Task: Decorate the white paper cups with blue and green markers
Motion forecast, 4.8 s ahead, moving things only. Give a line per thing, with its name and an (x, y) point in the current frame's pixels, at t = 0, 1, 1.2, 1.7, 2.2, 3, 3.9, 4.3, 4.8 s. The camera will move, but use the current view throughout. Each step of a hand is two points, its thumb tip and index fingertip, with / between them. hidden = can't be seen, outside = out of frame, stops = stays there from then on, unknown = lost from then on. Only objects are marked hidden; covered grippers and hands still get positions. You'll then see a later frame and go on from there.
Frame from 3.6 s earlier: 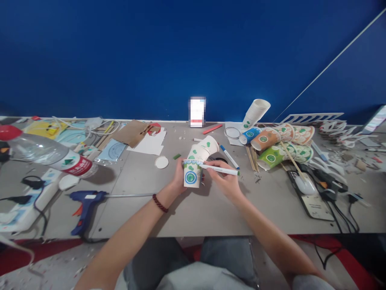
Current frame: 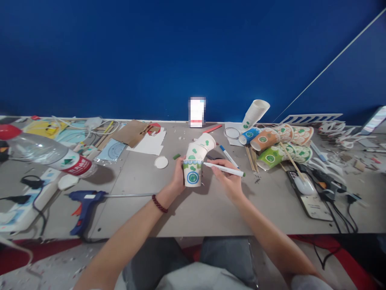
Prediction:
white marker with green tip: (224, 168) (217, 174) (217, 173) (216, 174) (216, 173) (217, 173) stops
right hand: (211, 166)/(209, 164) (204, 173)/(200, 169) stops

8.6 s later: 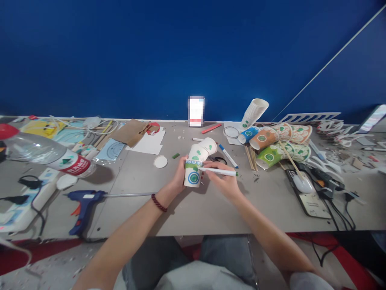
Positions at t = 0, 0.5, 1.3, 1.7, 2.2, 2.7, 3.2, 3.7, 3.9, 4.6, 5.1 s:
white marker with green tip: (218, 171) (219, 171) (219, 171) (220, 171) (220, 170) (221, 169) (221, 169) (221, 169) (226, 167) (221, 169) (215, 173)
right hand: (204, 169)/(203, 169) (205, 169)/(204, 169) (205, 169)/(205, 170) (205, 169)/(205, 170) (207, 168)/(206, 168) (207, 167)/(206, 167) (207, 167)/(206, 167) (208, 166)/(207, 165) (214, 163)/(212, 163) (208, 167)/(209, 165) (202, 173)/(202, 172)

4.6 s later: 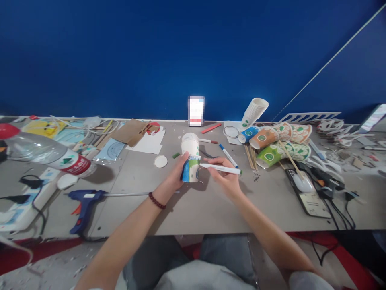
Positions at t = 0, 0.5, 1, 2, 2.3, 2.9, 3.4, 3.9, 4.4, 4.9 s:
white marker with green tip: (221, 168) (215, 173) (216, 172) (216, 172) (215, 174) (216, 173) (213, 176) stops
right hand: (208, 166)/(209, 165) (202, 173)/(202, 172) (203, 172)/(203, 171) (204, 172)/(204, 172) (203, 174)/(203, 174) (204, 174)/(204, 174) (201, 178)/(202, 179) stops

